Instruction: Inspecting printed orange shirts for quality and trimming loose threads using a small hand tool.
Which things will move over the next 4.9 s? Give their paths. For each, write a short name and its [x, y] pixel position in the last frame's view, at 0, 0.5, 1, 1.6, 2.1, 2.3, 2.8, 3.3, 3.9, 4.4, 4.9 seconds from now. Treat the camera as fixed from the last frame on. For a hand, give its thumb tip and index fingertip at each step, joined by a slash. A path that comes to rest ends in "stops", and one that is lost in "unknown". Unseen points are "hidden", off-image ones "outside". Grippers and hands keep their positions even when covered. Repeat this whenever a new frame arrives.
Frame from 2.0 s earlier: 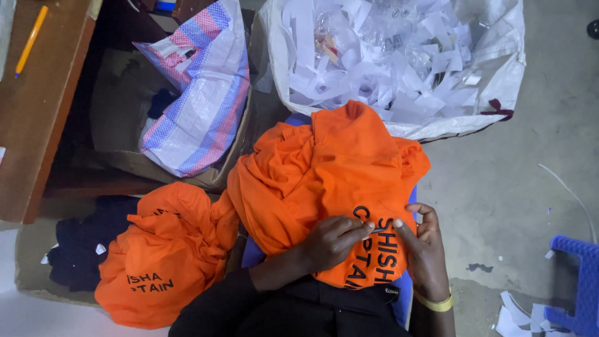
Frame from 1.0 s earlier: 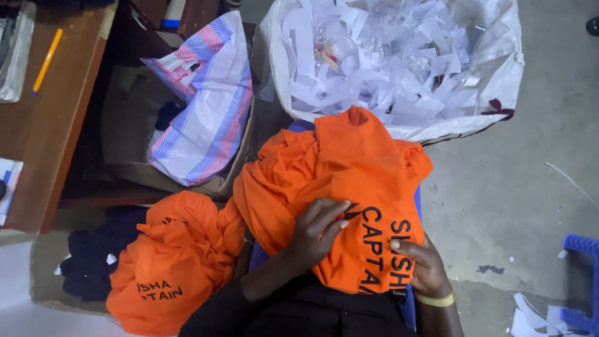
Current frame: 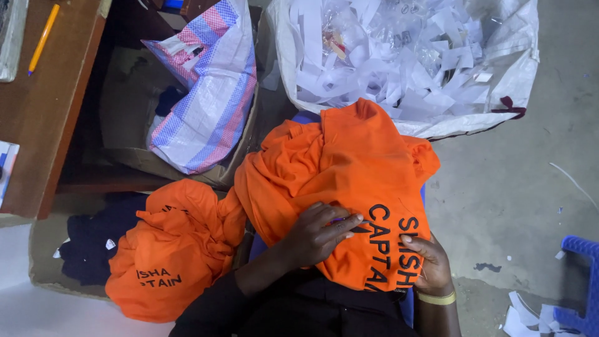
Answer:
small purple thread snips: [348, 222] [348, 223] [348, 222] [347, 222] [348, 223] [348, 225] [350, 219] [354, 220] [351, 235] stops
right hand: [402, 238]/[391, 211] [401, 239]/[393, 212] [401, 239]/[391, 212] [400, 240]/[392, 205] [399, 239]/[389, 208] [397, 240]/[387, 209] [397, 241]/[389, 205] [403, 243]/[399, 233] [404, 227]/[396, 206] stops

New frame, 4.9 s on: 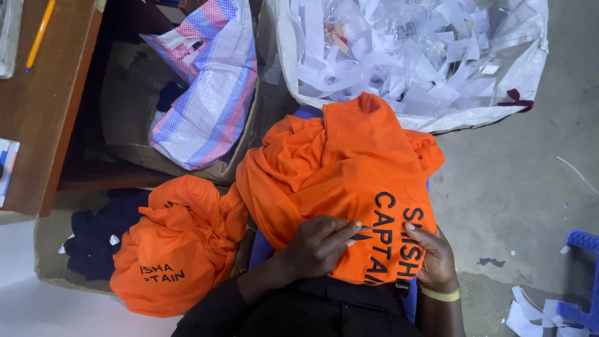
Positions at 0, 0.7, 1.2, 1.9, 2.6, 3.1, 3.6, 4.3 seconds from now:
small purple thread snips: [356, 232] [357, 233] [357, 231] [357, 227] [365, 253] [363, 242] stops
left hand: [353, 238]/[358, 224] [356, 240]/[361, 225] [355, 237]/[361, 222] [355, 228]/[359, 221] [363, 262]/[371, 247] [364, 248]/[367, 231] stops
right hand: [406, 224]/[395, 203] [409, 224]/[400, 207] [408, 224]/[398, 199] [407, 222]/[394, 201] [399, 234]/[397, 214] [394, 219]/[386, 202] [393, 218]/[386, 207] [391, 218]/[383, 203]

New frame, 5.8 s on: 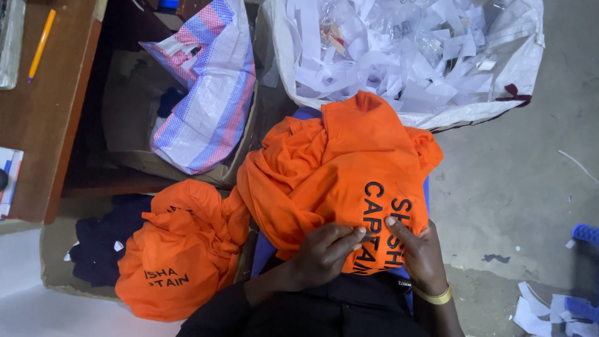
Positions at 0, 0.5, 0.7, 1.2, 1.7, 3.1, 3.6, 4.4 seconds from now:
small purple thread snips: [358, 238] [349, 217] [360, 233] [361, 226] [362, 231] [359, 228] [359, 229] [362, 244]
left hand: [358, 241]/[362, 228] [352, 226]/[354, 209] [360, 240]/[365, 225] [360, 231]/[364, 216] [360, 236]/[365, 220] [359, 232]/[362, 222] [359, 234]/[362, 226] [362, 251]/[368, 235]
right hand: [388, 218]/[380, 203] [364, 262]/[368, 221] [386, 227]/[385, 208] [409, 219]/[397, 198] [408, 220]/[394, 199] [404, 223]/[391, 201] [402, 226]/[389, 208] [385, 219]/[375, 211]

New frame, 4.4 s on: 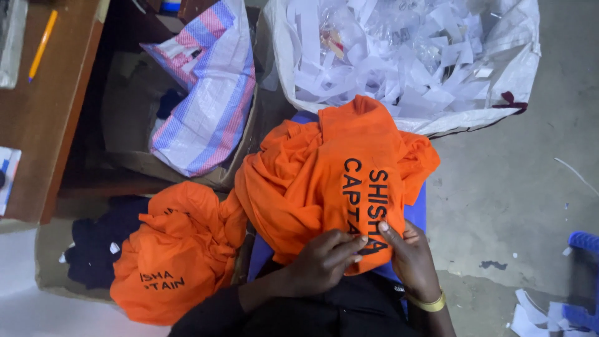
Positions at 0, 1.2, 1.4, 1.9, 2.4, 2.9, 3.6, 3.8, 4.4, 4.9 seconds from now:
small purple thread snips: [358, 248] [356, 243] [356, 242] [356, 239] [354, 232] [333, 220] [348, 239] [351, 238] [355, 235] [346, 261]
left hand: [358, 255]/[365, 240] [356, 249]/[360, 231] [355, 248]/[360, 230] [351, 244]/[359, 231] [351, 238]/[355, 222] [346, 240]/[361, 238] [351, 243]/[362, 239] [352, 242]/[361, 237] [354, 233]/[366, 238] [350, 279]/[361, 267]
right hand: [382, 224]/[372, 216] [384, 219]/[371, 209] [384, 218]/[372, 208] [384, 219]/[370, 209] [388, 220]/[371, 207] [388, 214]/[364, 207] [380, 217]/[362, 213] [379, 216]/[362, 217] [376, 216]/[368, 223] [412, 219]/[373, 210]

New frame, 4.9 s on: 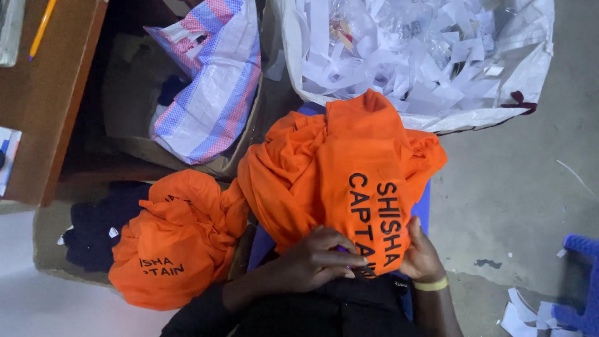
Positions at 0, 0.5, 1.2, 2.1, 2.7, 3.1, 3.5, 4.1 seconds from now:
orange shirt with black lettering: [365, 185] [371, 192] [376, 178] [379, 180] stops
small purple thread snips: [350, 256] [320, 216] [333, 226] [336, 229] [336, 230] [335, 231] [334, 230] [339, 233]
left hand: [353, 274]/[365, 263] [334, 216]/[341, 198] [349, 245]/[336, 199] [345, 244]/[352, 221] stops
right hand: [416, 216]/[377, 206] [371, 264]/[363, 239] [381, 221]/[375, 199] [389, 226]/[380, 199] [387, 229]/[378, 202] [387, 233]/[377, 207] stops

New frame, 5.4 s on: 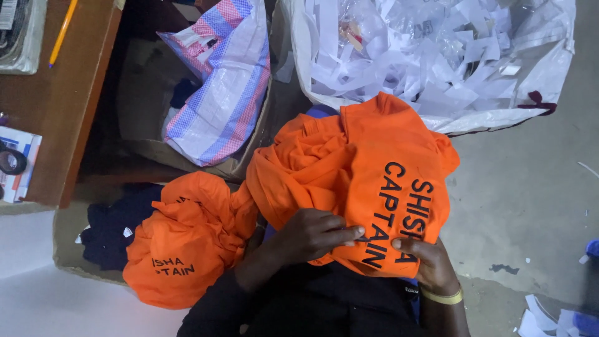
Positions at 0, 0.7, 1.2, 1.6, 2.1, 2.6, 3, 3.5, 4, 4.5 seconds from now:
left hand: [354, 241]/[359, 228] [354, 254]/[363, 235] [354, 248]/[362, 229] [353, 252]/[361, 233] [350, 249]/[361, 231] [354, 253]/[365, 233] [351, 243]/[363, 233] [349, 248]/[357, 236] [352, 246]/[362, 233] [350, 242]/[363, 236]
right hand: [392, 241]/[388, 210] [398, 232]/[391, 215] [406, 230]/[397, 211] [404, 228]/[395, 207] [404, 229]/[395, 205] [402, 230]/[393, 209] [402, 231]/[395, 211] [396, 246]/[393, 232] [399, 235]/[390, 211] [395, 236]/[386, 207]

